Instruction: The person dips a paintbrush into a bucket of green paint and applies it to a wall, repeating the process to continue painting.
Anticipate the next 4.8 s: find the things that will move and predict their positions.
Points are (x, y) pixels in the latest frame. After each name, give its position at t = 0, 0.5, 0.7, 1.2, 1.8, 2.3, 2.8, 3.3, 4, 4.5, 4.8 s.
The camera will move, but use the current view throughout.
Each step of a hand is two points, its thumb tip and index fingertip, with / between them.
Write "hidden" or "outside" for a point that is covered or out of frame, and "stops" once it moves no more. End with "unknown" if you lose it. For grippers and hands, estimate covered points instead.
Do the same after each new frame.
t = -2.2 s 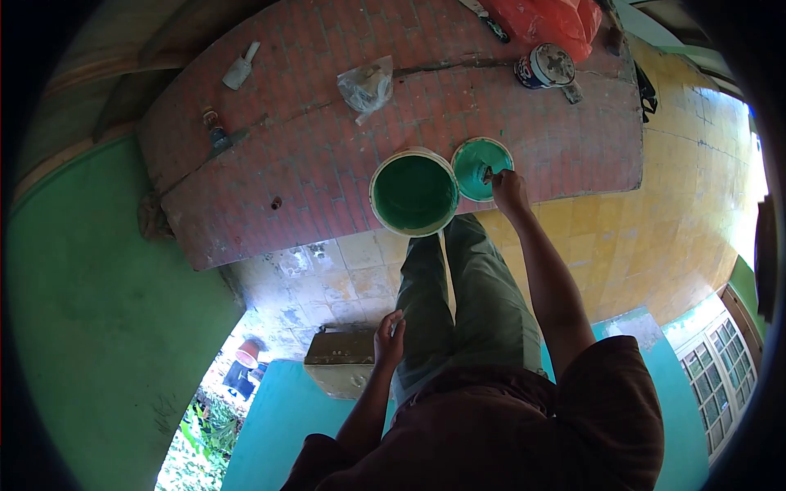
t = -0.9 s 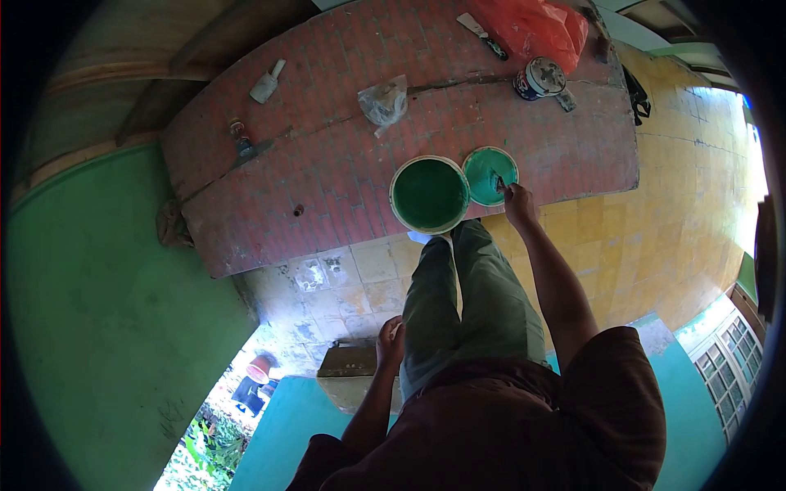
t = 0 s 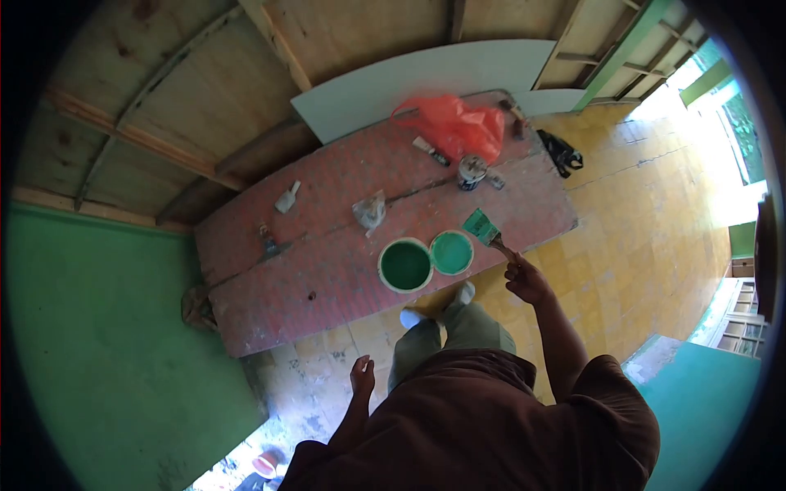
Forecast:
paintbrush with green-coated bristles: (490, 236) (598, 222) (638, 234) (705, 265) (705, 307) (712, 326) (724, 318) (721, 319) (720, 357) (694, 369) (686, 366)
left hand: (372, 361)/(368, 356) (413, 337)/(407, 331) (451, 319)/(443, 315) (508, 282)/(501, 275) (590, 202)/(585, 198) (629, 227)/(625, 224) (651, 216)/(647, 215) (693, 221)/(691, 219) (707, 273)/(705, 272) (718, 327)/(717, 329) (714, 347)/(712, 349)
right hand: (519, 254)/(508, 252) (616, 250)/(601, 239) (654, 266)/(642, 253) (697, 296)/(694, 281) (700, 309)/(698, 306) (709, 327)/(705, 323) (723, 316)/(719, 312) (720, 315)/(716, 309) (720, 353)/(718, 348) (696, 363)/(695, 356) (688, 360)/(688, 352)

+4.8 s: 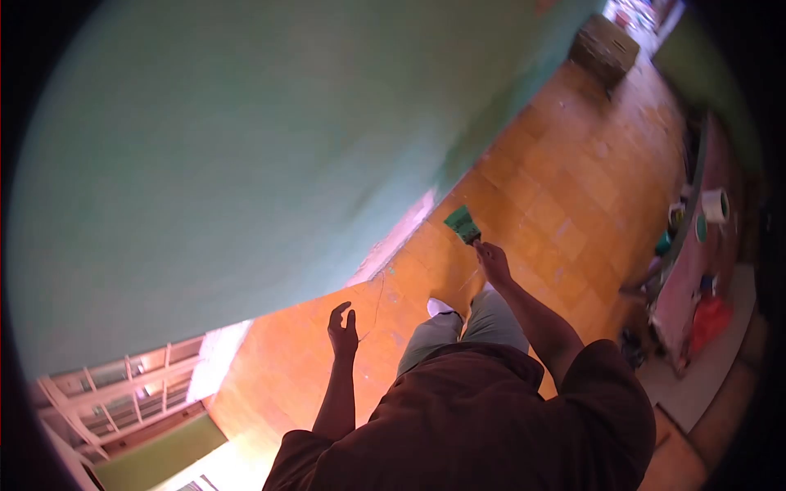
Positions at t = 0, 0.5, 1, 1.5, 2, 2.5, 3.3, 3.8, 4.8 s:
paintbrush with green-coated bristles: (468, 231) (478, 230) (454, 205) (439, 208) (439, 206) (433, 203) (442, 207) (450, 193) (449, 190)
left hand: (351, 312)/(347, 304) (415, 297)/(414, 291) (424, 297)/(424, 293) (417, 301)/(417, 294) (418, 297)/(418, 290) stops
right hand: (477, 243)/(481, 259) (486, 236)/(489, 251) (460, 208)/(462, 221) (442, 211)/(443, 222) (441, 211)/(442, 218) (439, 209)/(438, 215) (446, 212)/(445, 220) (451, 197)/(451, 205) (450, 195)/(450, 203)

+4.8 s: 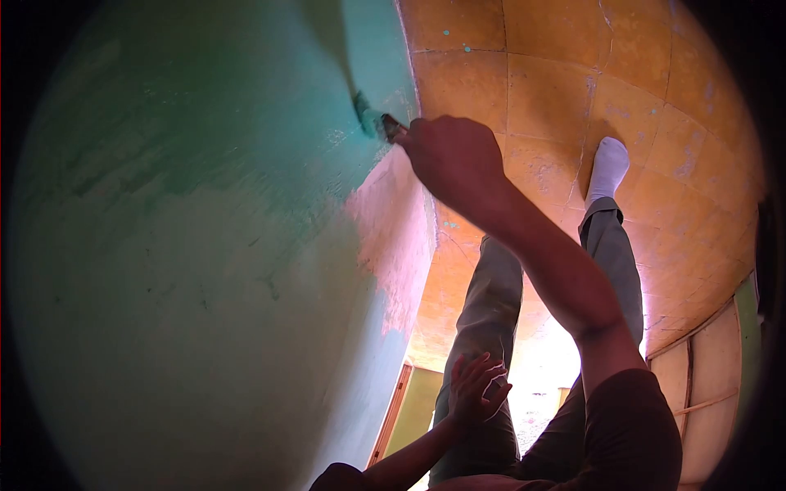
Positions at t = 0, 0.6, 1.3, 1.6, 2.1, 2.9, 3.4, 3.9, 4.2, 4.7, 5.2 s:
paintbrush with green-coated bristles: (382, 125) (391, 117) (392, 134) (445, 95) (436, 105) (420, 115) (430, 93) (434, 100) (414, 96) (419, 92) (411, 89)
right hand: (401, 140)/(425, 148) (414, 125)/(426, 136) (418, 144)/(420, 147) (454, 104)/(466, 108) (458, 112)/(467, 121) (436, 131)/(443, 131) (451, 104)/(457, 101) (455, 117)/(468, 125) (420, 107)/(428, 118) (430, 102)/(431, 112) (422, 100)/(431, 114)

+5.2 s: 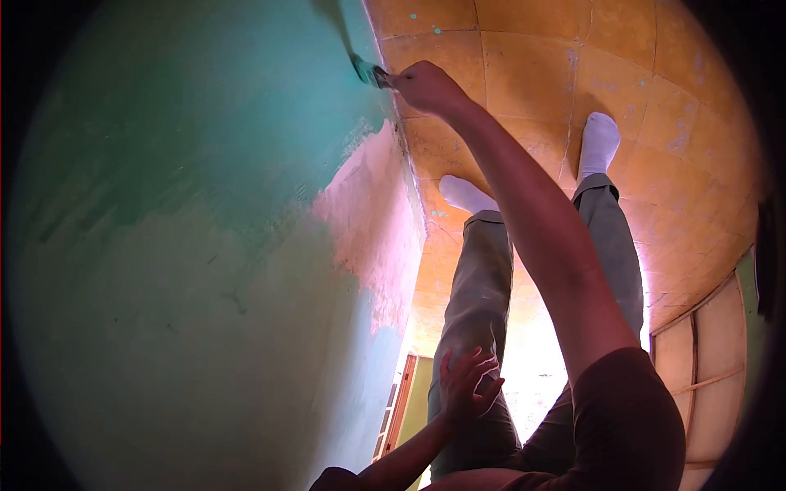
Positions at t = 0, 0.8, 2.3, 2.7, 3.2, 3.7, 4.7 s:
paintbrush with green-coated bristles: (377, 77) (384, 113) (399, 123) (352, 155) (400, 90) (348, 126) (390, 106)
right hand: (389, 88)/(401, 101) (390, 116)/(400, 131) (419, 133)/(425, 140) (384, 153)/(412, 162) (406, 97)/(430, 103) (392, 132)/(394, 134) (415, 119)/(428, 125)

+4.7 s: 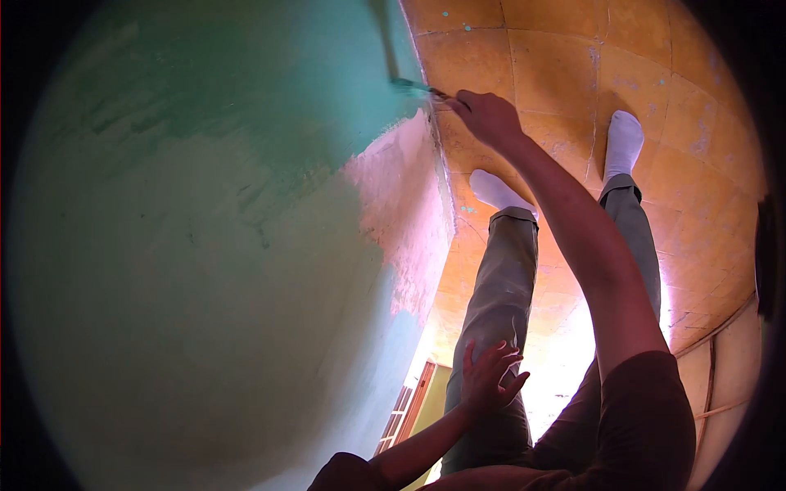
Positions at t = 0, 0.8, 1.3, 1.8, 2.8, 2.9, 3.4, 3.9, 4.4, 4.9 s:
paintbrush with green-coated bristles: (422, 90) (342, 50) (207, 166) (386, 45) (173, 44) (100, 90) (281, 5) (271, 118) hidden (415, 107)
right hand: (444, 102)/(457, 110) (382, 60)/(391, 69) (310, 146)/(332, 136) (417, 58)/(438, 68) (207, 26)/(278, 19) (141, 21)/(234, 6) outside/(364, 24) (307, 107)/(374, 120) unknown

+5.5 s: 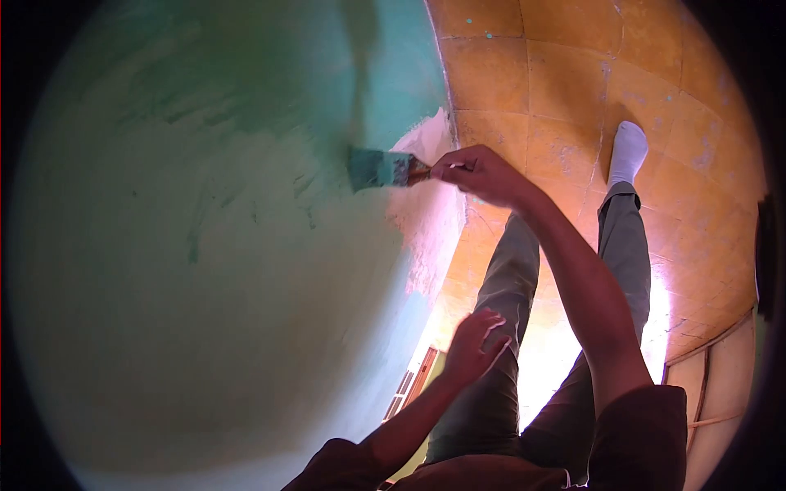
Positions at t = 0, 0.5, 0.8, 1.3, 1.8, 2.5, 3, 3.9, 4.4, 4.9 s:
paintbrush with green-coated bristles: (398, 169) (463, 129) (426, 131) (398, 165) (451, 115) (448, 98) (457, 97) (431, 69) (432, 83) (429, 73)
left hand: (507, 341)/(502, 321) (301, 386)/(277, 358) (302, 369)/(290, 341) (309, 368)/(288, 343) (311, 365)/(285, 349) (319, 362)/(286, 353) (320, 365)/(297, 348) (319, 364)/(297, 349) (316, 360)/(295, 346) (313, 356)/(286, 355)
right hand: (437, 174)/(435, 179) (475, 145)/(478, 147) (434, 166)/(442, 168) (443, 160)/(436, 163) (455, 129)/(460, 136) (455, 119)/(456, 120) (476, 109)/(480, 116) (448, 88)/(459, 98) (444, 99)/(451, 110) (430, 104)/(435, 107)

